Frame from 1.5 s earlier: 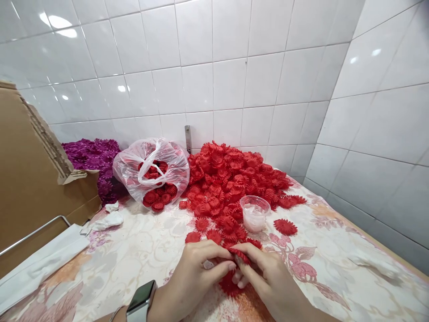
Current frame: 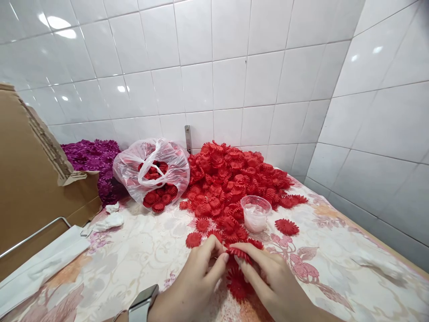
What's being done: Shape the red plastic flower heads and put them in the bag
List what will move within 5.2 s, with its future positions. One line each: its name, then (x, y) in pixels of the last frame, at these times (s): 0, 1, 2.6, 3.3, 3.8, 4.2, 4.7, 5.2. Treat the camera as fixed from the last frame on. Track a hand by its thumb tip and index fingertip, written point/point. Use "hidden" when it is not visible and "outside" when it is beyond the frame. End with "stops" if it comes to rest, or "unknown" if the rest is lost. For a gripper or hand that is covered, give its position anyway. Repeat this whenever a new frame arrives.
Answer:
stack of red plastic flower heads: (238, 253) (246, 242) (245, 242) (241, 250) (247, 260) (239, 250) (237, 252) (239, 256)
right hand: (240, 259)/(228, 256) (242, 240)/(236, 239) (244, 243)/(234, 247) (238, 254)/(228, 257) (239, 262)/(248, 270) (234, 252)/(240, 272) (232, 242)/(238, 269) (233, 239)/(237, 269)

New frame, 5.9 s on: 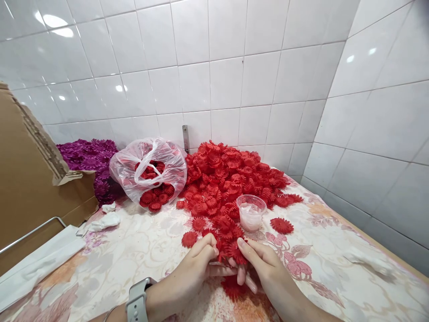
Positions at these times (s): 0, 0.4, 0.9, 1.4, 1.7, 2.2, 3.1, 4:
stack of red plastic flower heads: (237, 251) (242, 245) (236, 246) (236, 249) (238, 255) (242, 264) (232, 253) (243, 246)
left hand: (224, 247)/(221, 257) (211, 232)/(207, 241) (218, 251)/(226, 251) (227, 258)/(233, 260) (231, 263)/(230, 264) (236, 271)/(229, 272) (231, 254)/(226, 261) (220, 249)/(213, 252)
right hand: (233, 235)/(236, 263) (235, 231)/(241, 255) (230, 244)/(233, 260) (229, 248)/(232, 265) (227, 253)/(236, 273) (232, 267)/(247, 277) (231, 241)/(230, 259) (237, 232)/(240, 245)

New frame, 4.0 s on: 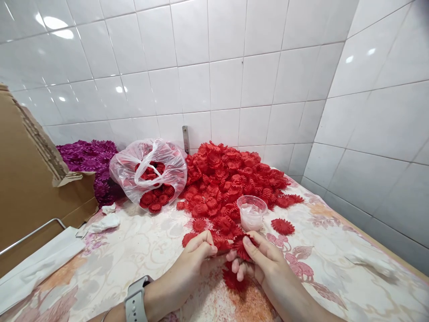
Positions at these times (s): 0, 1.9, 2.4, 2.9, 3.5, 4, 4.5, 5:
stack of red plastic flower heads: (244, 247) (240, 246) (240, 246) (239, 248) (237, 251) (239, 253) (240, 265) (236, 249)
right hand: (238, 233)/(242, 247) (233, 242)/(231, 235) (233, 243)/(230, 241) (234, 241)/(229, 246) (233, 252)/(225, 259) (233, 254)/(244, 271) (231, 262)/(249, 278) (231, 243)/(238, 259)

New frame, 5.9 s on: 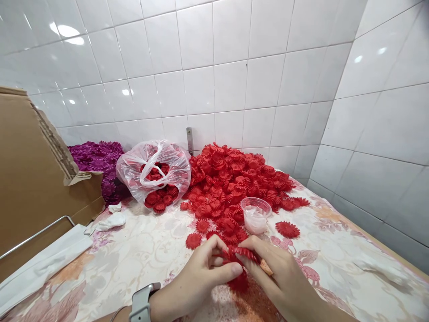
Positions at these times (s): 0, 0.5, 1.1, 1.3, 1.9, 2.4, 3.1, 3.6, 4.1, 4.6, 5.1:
stack of red plastic flower heads: (245, 255) (237, 266) (246, 241) (245, 241) (242, 251) (243, 259) (242, 260) (241, 259) (239, 253) (245, 254) (252, 234)
red plastic flower layer: hidden hidden hidden hidden hidden hidden hidden hidden hidden (230, 253) (221, 241)
left hand: (240, 263)/(229, 260) (230, 269)/(228, 285) (217, 246)/(223, 241) (220, 248)/(227, 252) (232, 257)/(232, 258) (241, 269)/(233, 284) (237, 264)/(235, 275) (242, 277)/(234, 277) (233, 252)/(229, 267) (233, 249)/(231, 262) (226, 241)/(221, 253)
right hand: (242, 251)/(240, 262) (242, 264)/(235, 274) (240, 236)/(235, 232) (239, 238)/(234, 236) (235, 249)/(234, 257) (236, 258)/(249, 268) (232, 264)/(240, 273) (232, 256)/(254, 270) (233, 240)/(240, 260) (241, 239)/(240, 258) (244, 228)/(250, 249)

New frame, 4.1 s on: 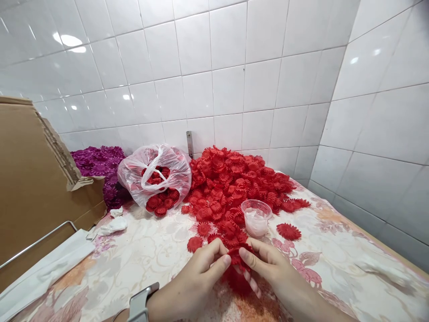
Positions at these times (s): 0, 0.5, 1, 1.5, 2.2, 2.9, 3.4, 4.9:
stack of red plastic flower heads: (240, 256) (246, 257) (252, 237) (245, 247) (242, 255) (248, 266) (250, 280) (241, 253)
red plastic flower layer: hidden (232, 256) (222, 244) (213, 243) hidden hidden hidden hidden
left hand: (234, 255)/(230, 270) (234, 252)/(232, 266) (227, 244)/(222, 256) (214, 245)/(216, 240) (234, 258)/(234, 259) (245, 280)/(237, 269) (248, 291)/(239, 281) (239, 265)/(226, 259)
right hand: (234, 243)/(241, 263) (241, 242)/(242, 261) (244, 231)/(251, 252) (236, 239)/(238, 248) (235, 256)/(235, 268) (240, 268)/(260, 278) (244, 272)/(255, 291) (244, 256)/(242, 266)

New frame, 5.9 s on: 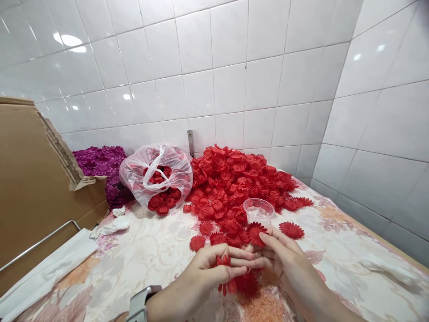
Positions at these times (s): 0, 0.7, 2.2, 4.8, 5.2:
stack of red plastic flower heads: (257, 234) (251, 246) (242, 255) (253, 247) (248, 258)
red plastic flower layer: (223, 262) (214, 260) hidden hidden hidden
left hand: (243, 268)/(250, 262) (204, 258)/(222, 256) (235, 251)/(236, 264) unknown
right hand: (253, 233)/(259, 246) (244, 240)/(241, 237) (244, 242)/(250, 256) (246, 239)/(241, 243) (238, 255)/(240, 270)

